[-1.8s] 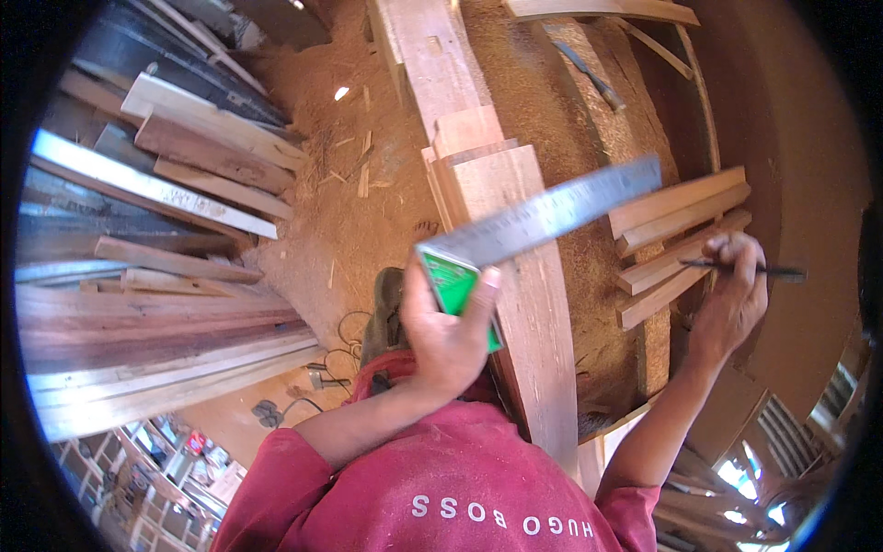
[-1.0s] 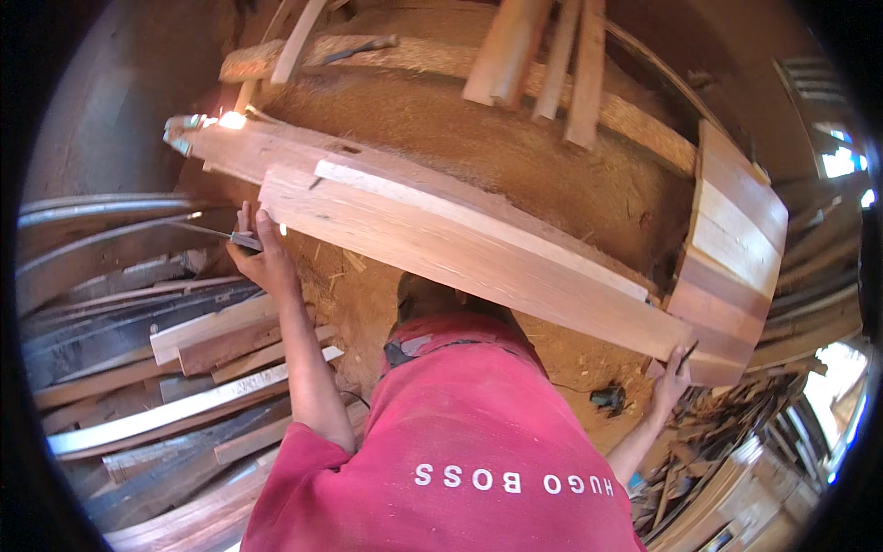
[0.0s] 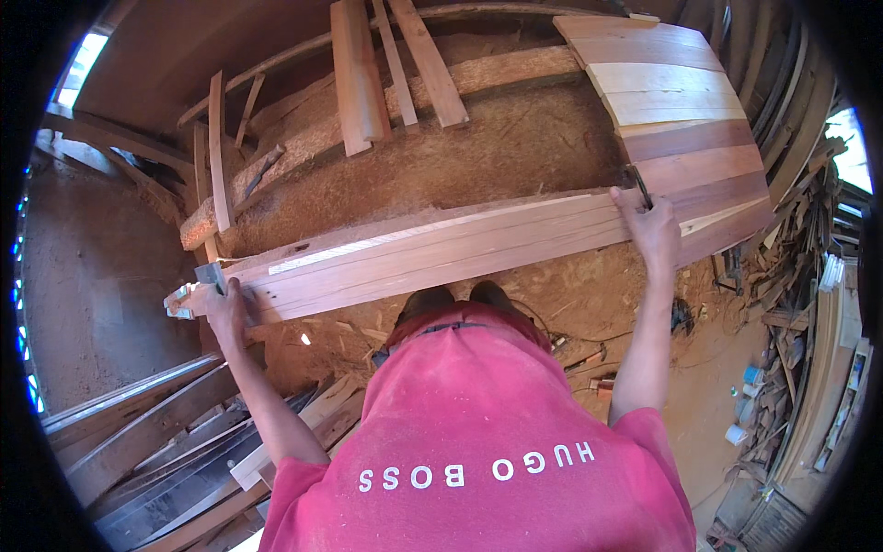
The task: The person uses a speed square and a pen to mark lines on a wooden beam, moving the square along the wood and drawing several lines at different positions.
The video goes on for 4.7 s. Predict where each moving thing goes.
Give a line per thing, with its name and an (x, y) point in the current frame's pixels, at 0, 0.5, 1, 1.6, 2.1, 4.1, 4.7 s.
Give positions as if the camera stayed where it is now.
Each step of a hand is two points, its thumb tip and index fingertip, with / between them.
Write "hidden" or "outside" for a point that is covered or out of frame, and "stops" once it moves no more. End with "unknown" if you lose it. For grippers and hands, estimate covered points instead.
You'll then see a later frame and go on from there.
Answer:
steel try square with green handle: (211, 276) (208, 280) (217, 281) (395, 229) (565, 207) (599, 211) (597, 214)
black pen: (640, 188) (497, 259) (465, 272) (726, 314) (601, 315) (655, 235) (662, 259)
long pale wooden plank with drawn lines: (441, 254) (438, 271) (437, 274) (481, 265) (481, 265) (452, 274) (444, 272)
left hand: (231, 278)/(224, 288) (235, 281)/(225, 298) (231, 264)/(221, 275) (413, 254)/(397, 236) (550, 206)/(544, 167) (586, 226)/(578, 182) (583, 223)/(575, 182)
right hand: (614, 190)/(640, 215) (469, 251)/(458, 253) (432, 272)/(431, 262) (706, 280)/(701, 246) (589, 317)/(585, 311) (628, 227)/(636, 217) (634, 251)/(643, 238)

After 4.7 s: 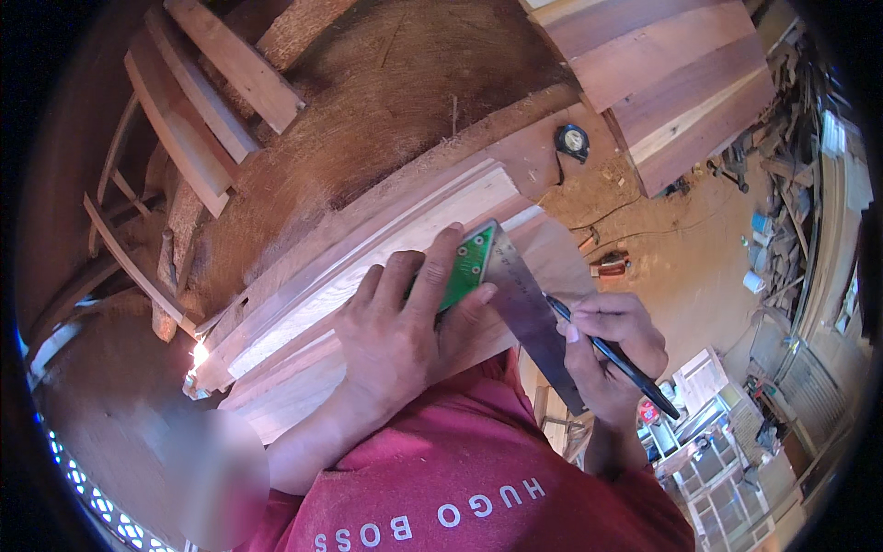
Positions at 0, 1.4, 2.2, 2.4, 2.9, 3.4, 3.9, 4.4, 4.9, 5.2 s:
steel try square with green handle: (499, 276) (535, 252) (536, 252) (537, 255) (526, 252) (180, 436) (234, 433) (242, 418) (252, 419) (255, 416)
black pen: (613, 356) (648, 304) (637, 303) (634, 309) (686, 371) (297, 347) (233, 407) (223, 372) (216, 378) (214, 379)
long pale wooden plank with drawn lines: (352, 352) (359, 353) (281, 420) stops
left hand: (480, 294)/(449, 230) (519, 274)/(485, 208) (517, 281)/(486, 208) (516, 279)/(485, 207) (498, 260)/(463, 205) (178, 447)/(173, 428) (255, 420)/(236, 427) (249, 400)/(220, 397) (245, 397)/(227, 399) (244, 396)/(227, 398)
right hand: (570, 331)/(582, 319) (600, 281)/(618, 263) (586, 274)/(601, 257) (589, 280)/(603, 263) (652, 348)/(665, 335) (256, 367)/(251, 317) (243, 428)/(236, 415) (239, 396)/(242, 390) stops

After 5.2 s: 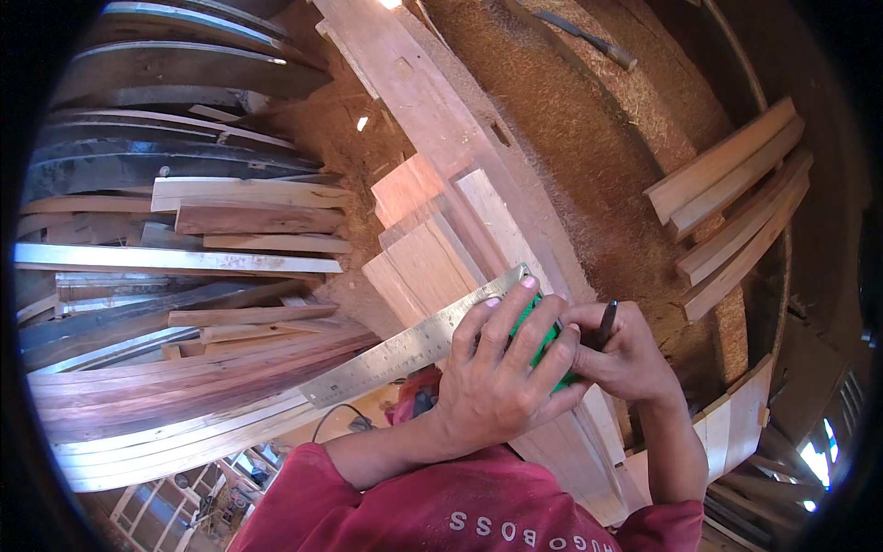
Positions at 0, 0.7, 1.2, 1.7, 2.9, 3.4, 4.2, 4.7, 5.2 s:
steel try square with green handle: (466, 310) (467, 310) (468, 314) (412, 352) (467, 319) (452, 283) (446, 280) (446, 284) (386, 326)
black pen: (606, 324) (608, 328) (720, 276) (433, 298) (611, 310) (586, 304) (587, 304) (608, 297) (382, 236)
left hand: (574, 379)/(566, 333) (579, 383)/(565, 335) (579, 378)/(567, 337) (584, 398)/(582, 336) (576, 382)/(570, 342) (566, 368)/(554, 322) (570, 364)/(552, 314) (570, 360)/(550, 315) (575, 357)/(570, 296)
right hand: (556, 348)/(552, 334) (556, 350)/(549, 331) (669, 292)/(647, 268) (400, 318)/(420, 304) (599, 333)/(575, 316) (548, 342)/(537, 310) (544, 328)/(547, 320) (571, 319)/(567, 302) (340, 264)/(377, 247)

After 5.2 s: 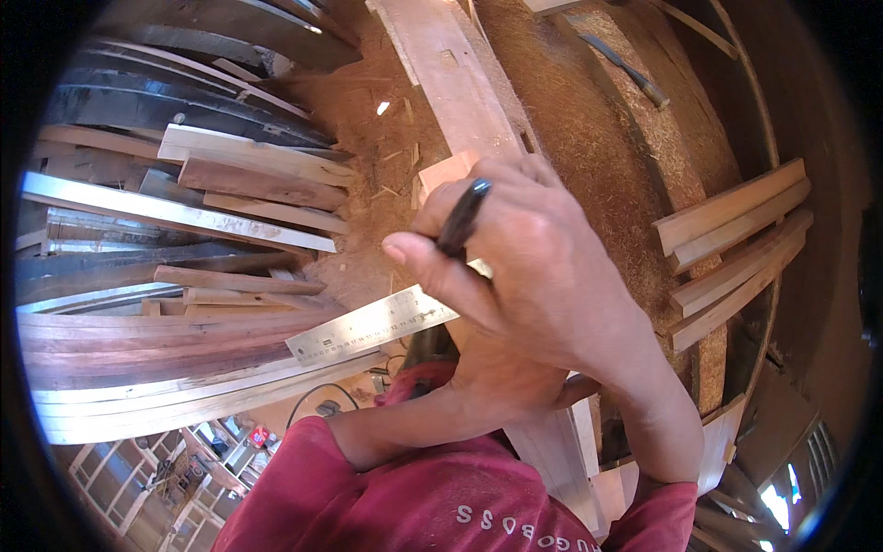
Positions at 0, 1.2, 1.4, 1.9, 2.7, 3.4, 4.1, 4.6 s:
steel try square with green handle: (407, 312) (500, 282) (597, 284) (678, 549) outside (525, 549) outside (515, 551)
black pen: (461, 221) (603, 272) (701, 300) outside (473, 532) (491, 521) (461, 549) (462, 527)
long pale wooden plank with drawn lines: (541, 439) (541, 439) (541, 439) (549, 380) (562, 438) (667, 42) outside outside
left hand: (586, 364)/(590, 307) (595, 388)/(586, 358) (587, 458)/(587, 435) (532, 481)/(589, 478) (532, 439)/(599, 429) (559, 67)/(562, 3) outside (555, 4)/outside
right hand: (413, 241)/(450, 230) (582, 275)/(574, 277) (673, 316)/(670, 303) outside outside/(487, 546) (510, 548)/(505, 539) outside (491, 551)/(485, 542)

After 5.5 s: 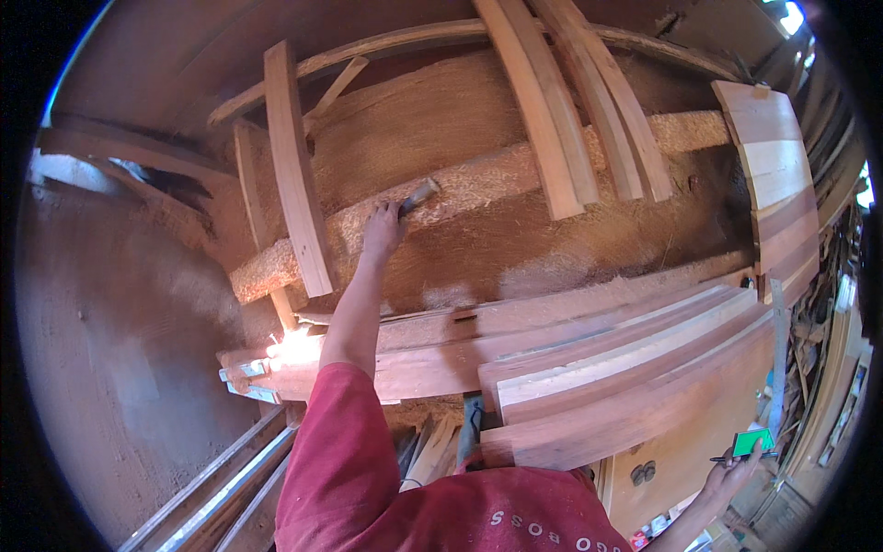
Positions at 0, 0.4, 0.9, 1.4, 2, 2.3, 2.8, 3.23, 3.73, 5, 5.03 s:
steel try square with green handle: (771, 421) (754, 460) (774, 408) (786, 372) (769, 344) (768, 340) stops
black pen: (727, 458) (718, 481) (737, 430) (772, 400) (758, 367) (757, 362) (758, 359) (759, 362) (760, 363) (796, 324) (795, 323)
chisel with wooden handle: (411, 201) (484, 163) (531, 178) (518, 191) stops
left hand: (404, 222)/(396, 206) (465, 173)/(465, 165) (542, 198)/(541, 170) (743, 365)/(764, 344) (757, 373)/(776, 345) (748, 372)/(769, 345) (748, 369)/(765, 343) unknown
right hand: (761, 442)/(756, 439) (748, 462)/(745, 457) (765, 421)/(760, 419) (777, 391)/(771, 389) (761, 365)/(753, 357) (761, 357)/(753, 350) (762, 356)/(755, 348) (765, 358)/(757, 350) (766, 359)/(757, 352) (799, 326)/(790, 324) (798, 325)/(789, 323)

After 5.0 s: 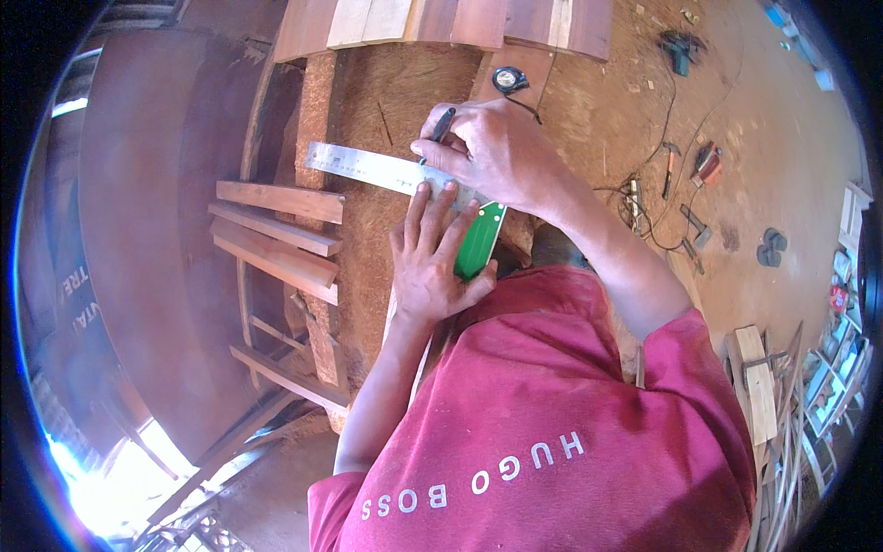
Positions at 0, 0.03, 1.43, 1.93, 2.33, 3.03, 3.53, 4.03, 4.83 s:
steel try square with green handle: (462, 199) (463, 199) (466, 195) (470, 180) (473, 166) (475, 167) (467, 173) (468, 166) (477, 193)
black pen: (439, 131) (439, 131) (605, 165) (641, 144) (644, 134) (589, 118) (449, 105) (507, 132) (665, 160)
left hand: (489, 263)/(473, 204) (491, 263)/(473, 204) (487, 264)/(473, 207) (492, 251)/(472, 189) (492, 235)/(471, 175) (494, 239)/(475, 180) (494, 238)/(475, 179) (496, 240)/(477, 179) (502, 263)/(483, 208)
right hand: (420, 148)/(443, 143) (420, 148)/(443, 142) (579, 163)/(584, 160) (622, 137)/(619, 134) (625, 128)/(621, 125) (566, 113)/(564, 110) (435, 119)/(444, 112) (481, 138)/(491, 133) (638, 155)/(639, 160)

